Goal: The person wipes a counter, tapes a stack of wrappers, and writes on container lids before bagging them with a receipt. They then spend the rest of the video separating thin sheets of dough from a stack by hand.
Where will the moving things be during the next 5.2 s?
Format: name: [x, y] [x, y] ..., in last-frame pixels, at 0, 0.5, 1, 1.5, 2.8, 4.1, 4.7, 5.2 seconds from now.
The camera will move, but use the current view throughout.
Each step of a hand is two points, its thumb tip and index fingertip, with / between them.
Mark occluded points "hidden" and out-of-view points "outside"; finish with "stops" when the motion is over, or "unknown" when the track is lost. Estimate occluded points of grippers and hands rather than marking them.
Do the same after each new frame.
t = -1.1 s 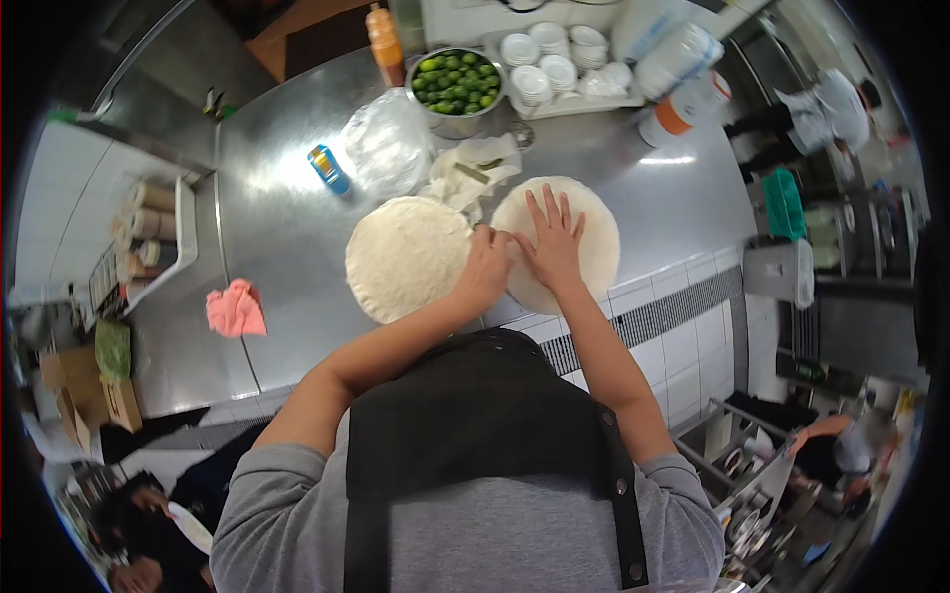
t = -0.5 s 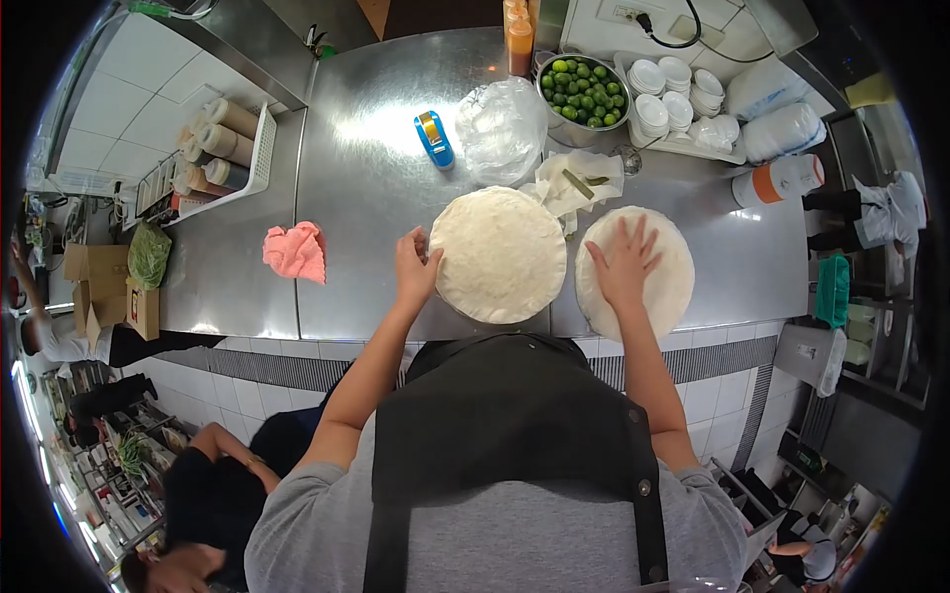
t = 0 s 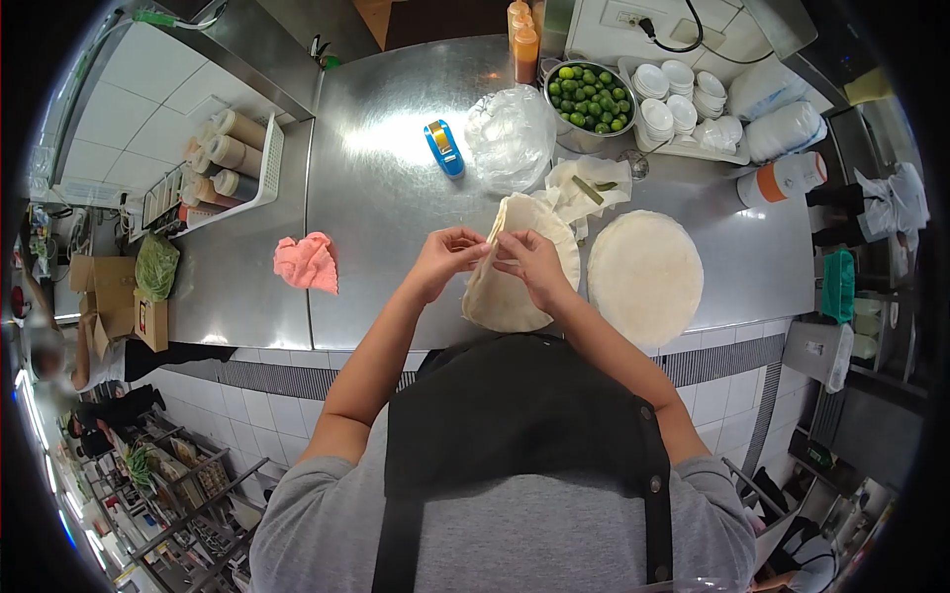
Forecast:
thin round dough sheets: [517, 259] [503, 258] [528, 272] [535, 270] [549, 265] [578, 250] [574, 258] [588, 256]
left hand: [486, 246]/[484, 246] [483, 226]/[467, 214] [534, 257]/[531, 250] [532, 258]/[533, 259] [526, 213]/[537, 223] [484, 219]/[488, 217] [551, 240]/[503, 181] [547, 228]/[537, 222]
right hand: [504, 236]/[499, 239] [538, 242]/[541, 251] [546, 247]/[544, 248] [551, 250]/[558, 256] [580, 283]/[583, 278] [642, 236]/[635, 224] [591, 244]/[584, 232] [620, 239]/[612, 220]

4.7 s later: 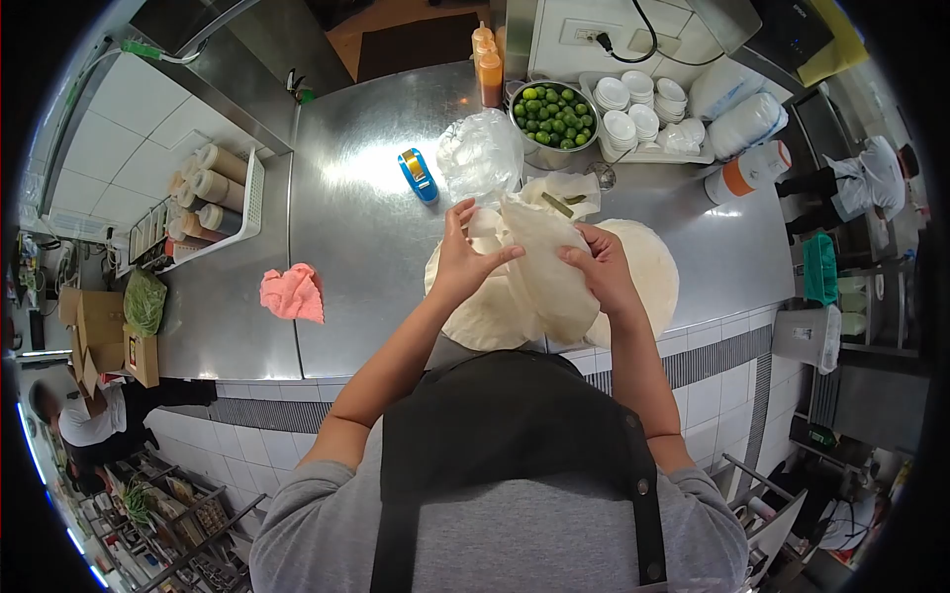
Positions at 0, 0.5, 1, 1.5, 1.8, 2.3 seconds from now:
thin round dough sheets: [546, 268] [559, 265] [561, 253] [549, 269] [550, 261] [557, 235]
left hand: [523, 254]/[474, 202] [518, 243]/[508, 238] [499, 236]/[491, 228] [502, 227]/[482, 206] [500, 227]/[486, 205] [489, 248]/[492, 236]
right hand: [561, 253]/[553, 242] [588, 245]/[579, 229] [590, 234]/[579, 218] [562, 254]/[551, 242] [580, 242]/[570, 225] [619, 224]/[603, 206]

